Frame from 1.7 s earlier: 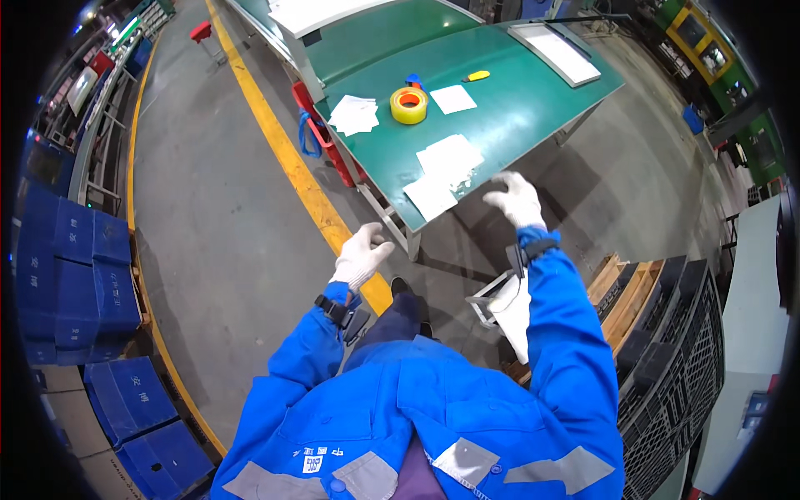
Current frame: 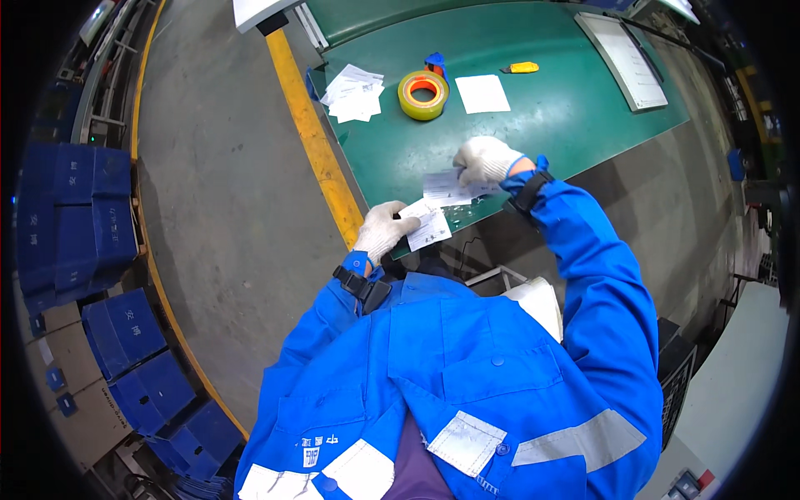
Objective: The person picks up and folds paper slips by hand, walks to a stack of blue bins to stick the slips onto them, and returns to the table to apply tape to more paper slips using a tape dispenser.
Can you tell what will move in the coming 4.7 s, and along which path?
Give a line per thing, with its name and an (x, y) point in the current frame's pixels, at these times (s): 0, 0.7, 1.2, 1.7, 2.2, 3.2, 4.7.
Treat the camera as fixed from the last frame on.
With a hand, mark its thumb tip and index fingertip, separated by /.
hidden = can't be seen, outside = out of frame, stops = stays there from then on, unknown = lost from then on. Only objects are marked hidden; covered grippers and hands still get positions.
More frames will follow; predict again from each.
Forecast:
white paper slip: (425, 224) (433, 243) (439, 255) (429, 286) (342, 295) (163, 295) (35, 246)
bunch of white paper slips: (454, 187) (480, 242) (482, 273) (480, 292) (378, 289) (189, 216) (90, 153)
left hand: (416, 222)/(406, 213) (423, 252)/(423, 244) (414, 270)/(423, 264) (427, 290)/(428, 277) (322, 275)/(334, 282) (162, 303)/(166, 302) (36, 248)/(36, 251)
right hand: (469, 184)/(462, 171) (504, 254)/(502, 249) (505, 285)/(505, 281) (512, 291)/(510, 290) (422, 290)/(412, 284) (204, 212)/(199, 210) (94, 150)/(93, 150)

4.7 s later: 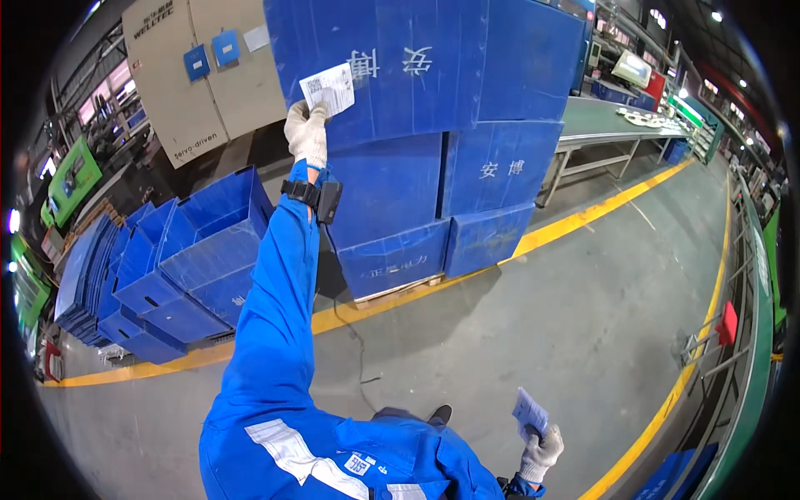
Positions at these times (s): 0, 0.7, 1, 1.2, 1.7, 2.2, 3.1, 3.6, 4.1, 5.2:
white paper slip: hidden hidden hidden hidden (499, 176) (511, 176) (536, 149) (504, 74) (499, 74) (497, 91)
bunch of white paper slips: (530, 412) (537, 234) (515, 188) (495, 184) (515, 182) (530, 184) (541, 190) (546, 208) (555, 209) (534, 199)
left hand: (320, 102)/(316, 102) (303, 101)/(282, 101) (377, 115)/(371, 109) (468, 143)/(465, 134) (498, 160)/(497, 153) (505, 158)/(503, 155) (530, 132)/(529, 129) (505, 71)/(499, 67) (495, 65)/(498, 55) (505, 117)/(512, 99)
right hand: (530, 436)/(533, 429) (538, 238)/(539, 238) (521, 190)/(519, 193) (504, 185)/(504, 187) (514, 177)/(514, 181) (528, 174)/(525, 180) (537, 177)/(529, 184) (550, 206)/(544, 209) (559, 207)/(554, 208) (541, 195)/(538, 197)

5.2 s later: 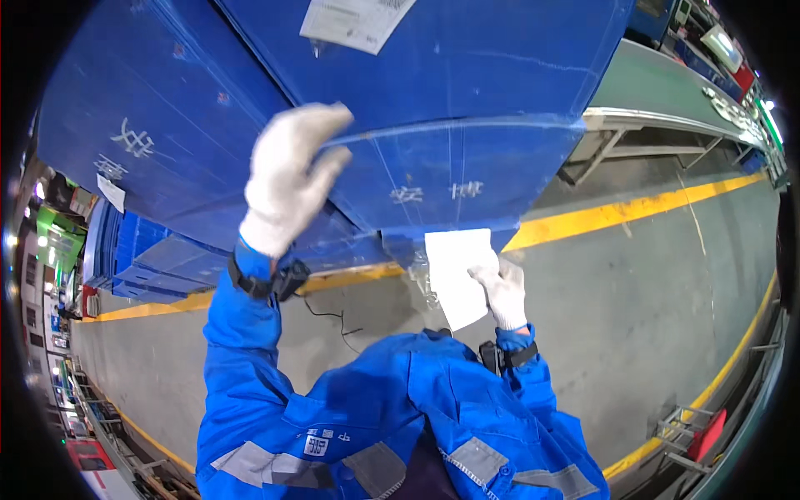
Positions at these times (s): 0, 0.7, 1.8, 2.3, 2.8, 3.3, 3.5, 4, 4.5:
white paper slip: hidden (323, 290) (214, 244) (236, 230) (229, 231) stops
bunch of white paper slips: (460, 274) (390, 299) (442, 314) (452, 321) (453, 315) (440, 316) (419, 314) (375, 320) (389, 324)
left hand: (342, 156)/(348, 110) (322, 286)/(325, 275) (227, 250)/(225, 246) (249, 229)/(245, 227) (250, 225)/(238, 227) (259, 230)/(240, 232) (279, 260)/(273, 260) (354, 297)/(361, 277) (338, 303)/(346, 292)
right hand: (475, 271)/(474, 267) (392, 277)/(393, 278) (442, 306)/(445, 307) (453, 313)/(455, 314) (453, 307)/(455, 310) (440, 306)/(448, 308) (426, 303)/(430, 307) (372, 304)/(382, 303) (391, 294)/(398, 300)

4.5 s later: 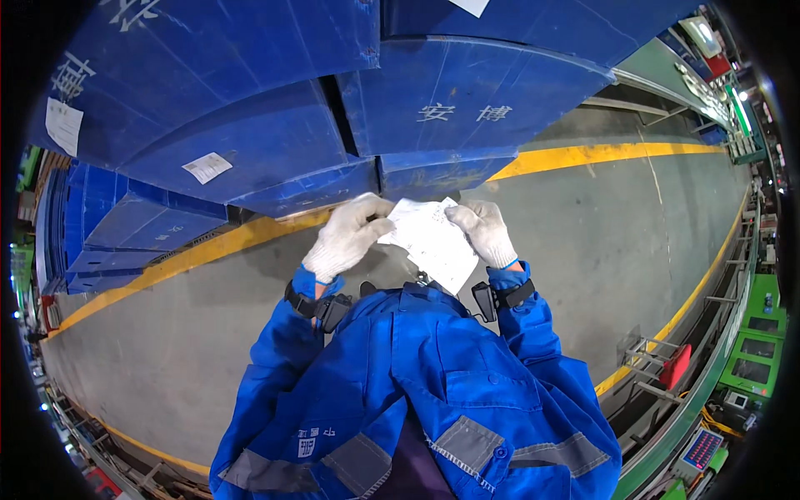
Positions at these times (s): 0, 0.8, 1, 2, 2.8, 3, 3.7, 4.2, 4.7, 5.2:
white paper slip: (410, 227) (396, 232) (365, 233) (299, 217) (307, 207) (307, 206) stops
white paper slip: hidden hidden hidden hidden hidden hidden hidden (502, 225) (509, 201) (339, 232)
bunch of white paper slips: (440, 247) (443, 243) (449, 239) (480, 296) (493, 312) (482, 310) (461, 259) (514, 236) (534, 200) (528, 174)
left hand: (385, 228)/(393, 215) (372, 236)/(382, 222) (332, 221)/(332, 207) (303, 225)/(303, 224) (309, 202)/(307, 208) (312, 201)/(294, 214) (441, 252)/(446, 234) (465, 218)/(466, 207) (471, 202)/(468, 195) (314, 240)/(300, 224)
right hand: (445, 213)/(445, 221) (441, 209)/(441, 218) (456, 211)/(455, 221) (492, 273)/(493, 276) (504, 292)/(506, 297) (494, 290)/(496, 295) (459, 236)/(461, 244) (510, 220)/(506, 227) (528, 200)/(524, 207) (524, 183)/(520, 186)

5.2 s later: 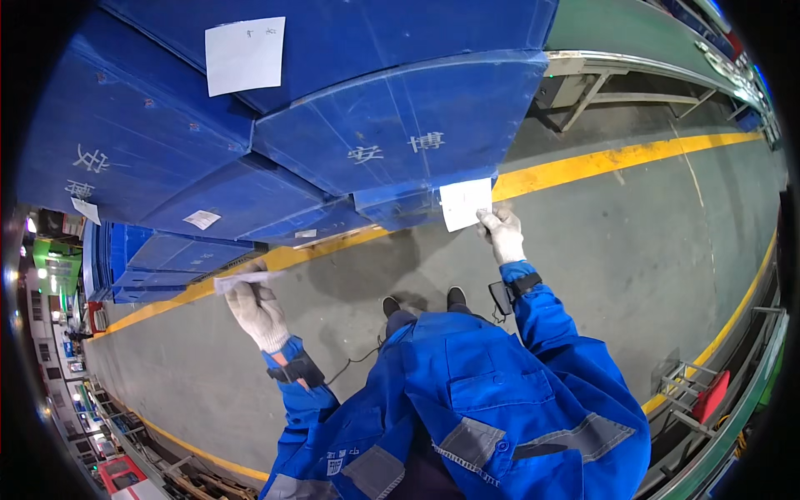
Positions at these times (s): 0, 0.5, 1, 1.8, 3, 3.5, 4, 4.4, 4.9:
white paper slip: (246, 281) (260, 308) (308, 243) (400, 227) (398, 215) stops
bunch of white paper slips: (466, 204) (463, 158) stops
left hand: (238, 286)/(232, 273) (249, 316)/(243, 306) (313, 270)/(310, 260) (407, 237)/(405, 236) (413, 315)/(409, 313) (360, 400)/(362, 398) (412, 466)/(414, 464) (431, 471)/(435, 466) (420, 490)/(421, 484)
right hand: (478, 212)/(477, 215) (462, 171)/(463, 174) (481, 228)/(491, 228) (529, 353)/(532, 351) (521, 332)/(521, 329) (476, 281)/(477, 281) (415, 358)/(423, 354) (388, 385)/(399, 382) (308, 458)/(313, 450)

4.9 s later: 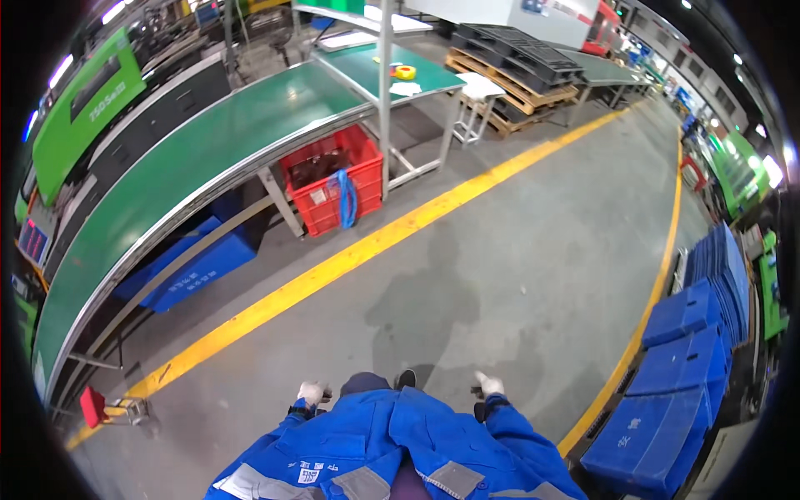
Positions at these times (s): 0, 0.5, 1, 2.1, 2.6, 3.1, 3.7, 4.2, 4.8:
tape dispenser with yellow tape roll: (404, 72) (404, 72) (404, 72) (404, 72) (404, 72) (404, 72) (404, 72) (401, 72) (441, 58)
left hand: (326, 383)/(329, 388) (311, 384)/(308, 384) (328, 237)/(325, 236) (412, 98)/(392, 83) (415, 106)/(400, 97) (408, 102)/(392, 97) (427, 105)/(410, 103) (452, 121)/(442, 127) (437, 68)/(423, 69)
right hand: (475, 370)/(471, 384) (430, 302)/(434, 311) (453, 327)/(455, 329) (508, 193)/(508, 203) (505, 196)/(507, 206) (504, 137)/(505, 142) (441, 66)/(437, 64) (407, 80)/(403, 76) (454, 62)/(441, 64)

